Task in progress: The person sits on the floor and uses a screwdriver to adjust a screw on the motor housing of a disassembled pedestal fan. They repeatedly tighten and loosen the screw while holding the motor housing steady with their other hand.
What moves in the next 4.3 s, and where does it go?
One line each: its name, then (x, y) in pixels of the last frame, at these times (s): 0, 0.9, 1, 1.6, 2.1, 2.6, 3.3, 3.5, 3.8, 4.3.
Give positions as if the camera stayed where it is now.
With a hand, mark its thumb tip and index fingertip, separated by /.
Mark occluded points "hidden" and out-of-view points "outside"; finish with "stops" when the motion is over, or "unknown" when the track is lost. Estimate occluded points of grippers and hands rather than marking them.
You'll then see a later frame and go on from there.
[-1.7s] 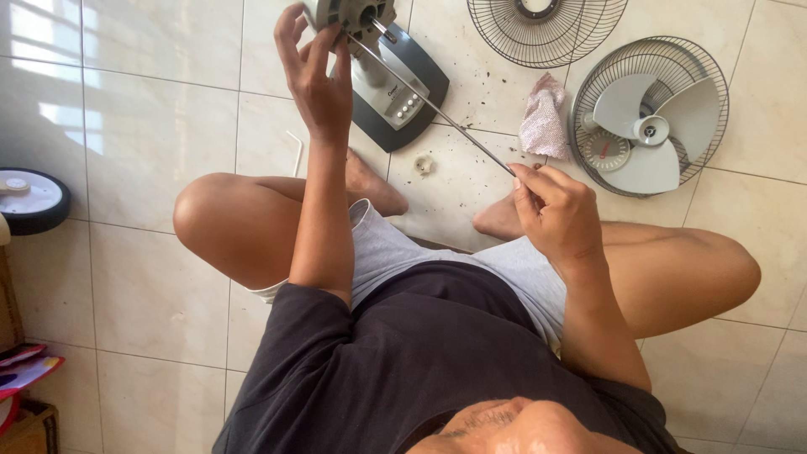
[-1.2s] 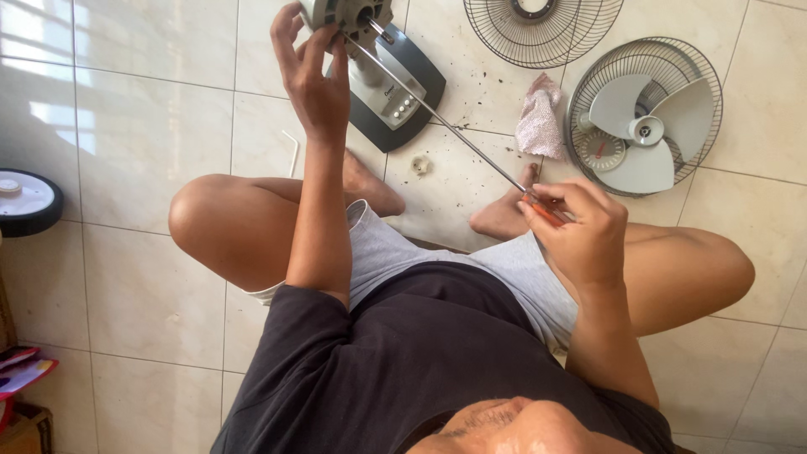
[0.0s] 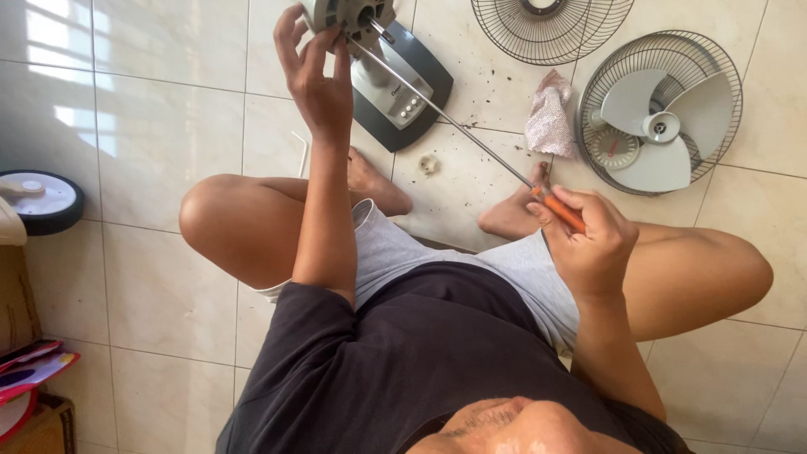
long screwdriver with orange handle: (469, 136) (466, 140) (465, 138) (465, 135) (465, 136) (476, 121) (470, 129) stops
grey fan motor housing: (348, 14) (348, 16) (347, 15) (347, 15) (348, 13) (349, 24) (340, 35) stops
left hand: (342, 38)/(337, 28) (342, 39)/(338, 29) (340, 39)/(336, 27) (340, 40)/(336, 30) (340, 40)/(337, 29) (366, 49)/(294, 37) (365, 42)/(314, 28) (363, 42)/(323, 26) stops
right hand: (531, 203)/(557, 192) (519, 200)/(546, 192) (524, 195)/(547, 186) (529, 191)/(541, 182) (526, 195)/(536, 187) (545, 191)/(544, 177) (532, 187)/(532, 173) stops

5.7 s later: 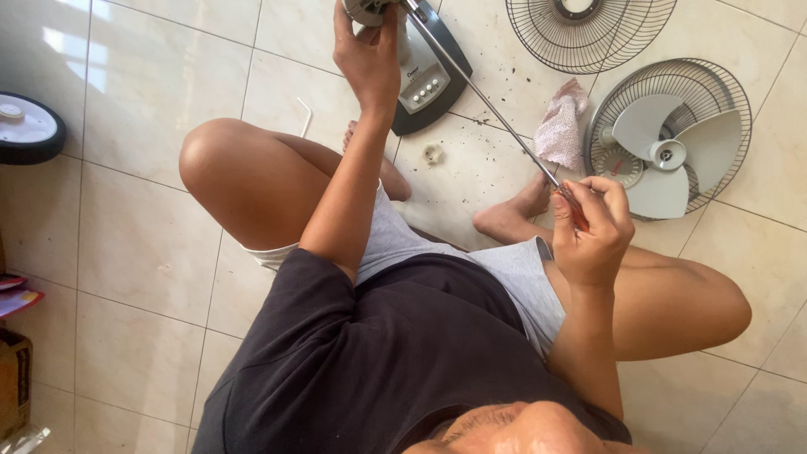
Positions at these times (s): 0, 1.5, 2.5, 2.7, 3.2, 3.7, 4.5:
grey fan motor housing: (371, 8) outside outside stops

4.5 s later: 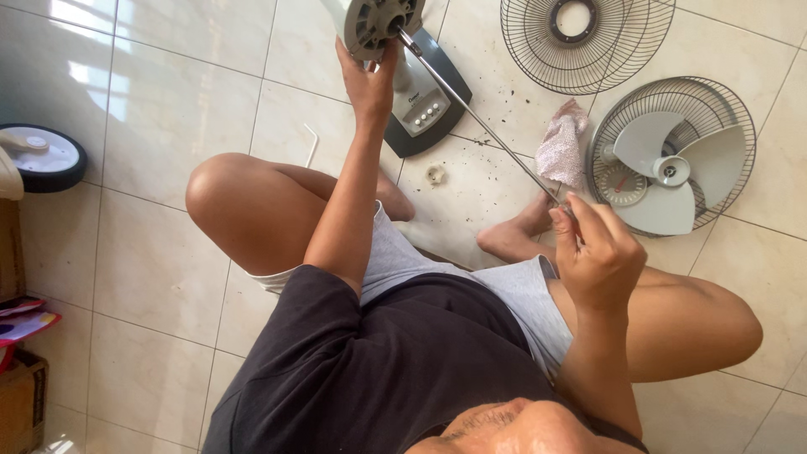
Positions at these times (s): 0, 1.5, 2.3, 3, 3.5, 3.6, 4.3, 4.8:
grey fan motor housing: (378, 21) (380, 18) (379, 15) (379, 6) stops
left hand: (392, 43)/(356, 23) (376, 13)/outside (373, 14)/outside stops
right hand: (553, 209)/(569, 197) (542, 210)/(547, 197) (563, 218)/(570, 202) (562, 212)/(592, 216) (557, 223)/(589, 214) (560, 219)/(595, 222) (566, 210)/(605, 215) (556, 223)/(597, 225)

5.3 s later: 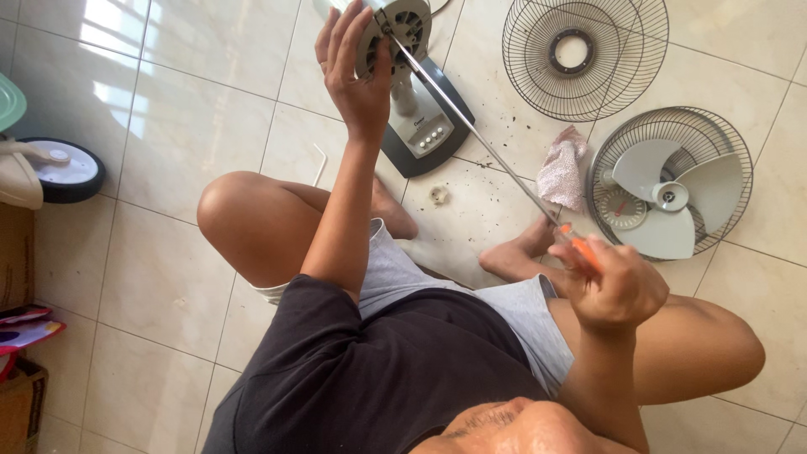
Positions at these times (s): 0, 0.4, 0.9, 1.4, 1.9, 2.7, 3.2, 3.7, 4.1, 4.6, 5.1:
long screwdriver with orange handle: (499, 160) (503, 157) (512, 156) (509, 159) (501, 159) (510, 149) (514, 145) stops
left hand: (382, 41)/(370, 13) (382, 40)/(368, 12) (382, 42)/(369, 14) (383, 42)/(368, 15) (386, 40)/(370, 11) (403, 26)/outside (404, 24)/outside stops
right hand: (551, 245)/(593, 241) (573, 250)/(600, 250) (580, 261)/(631, 254) (581, 267)/(626, 251) (564, 246)/(582, 224) (569, 216)/(574, 202) (572, 213)/(576, 200) (572, 211)/(576, 199) (572, 212)/(576, 199) (572, 212)/(577, 200) (565, 217)/(589, 205)

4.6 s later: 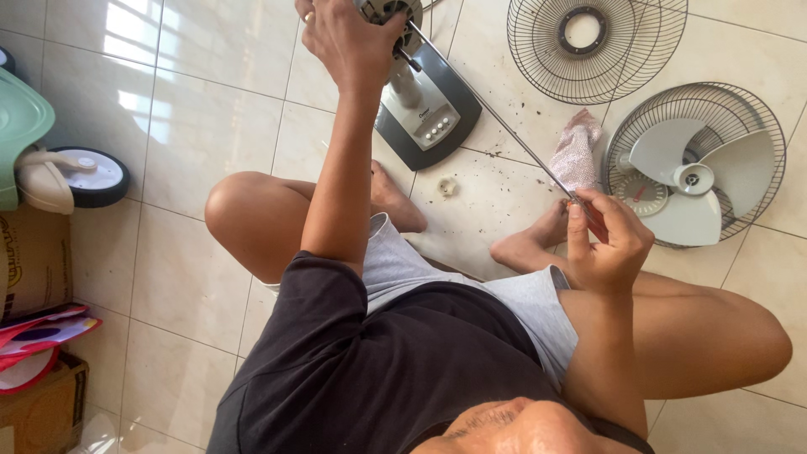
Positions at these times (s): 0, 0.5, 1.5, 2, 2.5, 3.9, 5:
long screwdriver with orange handle: (512, 132) (512, 133) (522, 129) (517, 129) (517, 127) (532, 128) (538, 123)
grey fan motor housing: (380, 16) (376, 16) outside outside outside (373, 1) (373, 4)
left hand: (398, 16)/outside (396, 14)/outside (392, 21)/outside (391, 22)/outside (392, 25)/outside stops
right hand: (576, 202)/(580, 189) (568, 207)/(592, 194) (586, 200)/(610, 200) (584, 196)/(603, 189) (579, 198)/(606, 189) (626, 203)/(644, 200) (625, 204)/(649, 196)

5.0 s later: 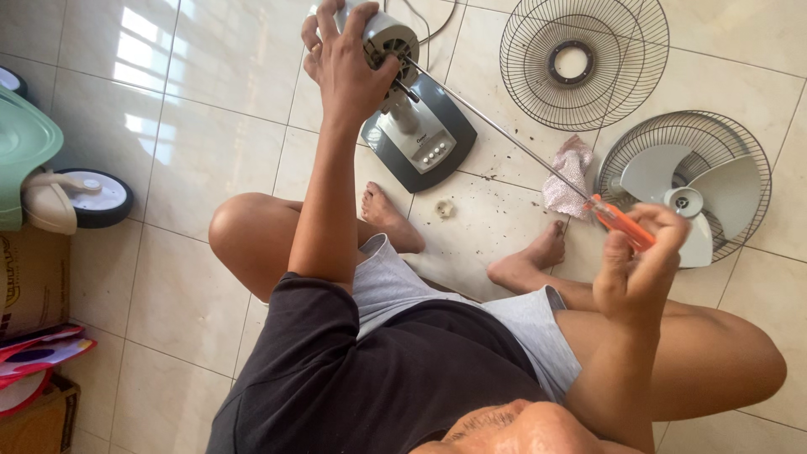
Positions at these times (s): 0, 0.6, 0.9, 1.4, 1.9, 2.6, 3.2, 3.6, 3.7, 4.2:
long screwdriver with orange handle: (530, 153) (526, 153) (522, 152) (516, 153) (518, 157) (512, 158) (507, 154) (510, 159) (516, 154) (505, 166)
grey fan motor housing: (377, 42) (382, 49) (381, 49) (380, 53) (381, 53) (380, 56) stops
left hand: (390, 64)/(375, 14) (393, 61)/(392, 17) (394, 60)/(394, 19) (395, 60)/(394, 23) (396, 59)/(395, 25) (395, 63)/(393, 27) (396, 68)/(395, 30) (394, 68)/(394, 31) stops
right hand: (613, 230)/(636, 222) (578, 212)/(592, 190) (569, 207)/(578, 188) (574, 209)/(578, 199) (567, 211)/(573, 197) (567, 220)/(567, 201) (572, 214)/(570, 197) (575, 216)/(573, 195) (582, 213)/(575, 190) (567, 218)/(565, 209)

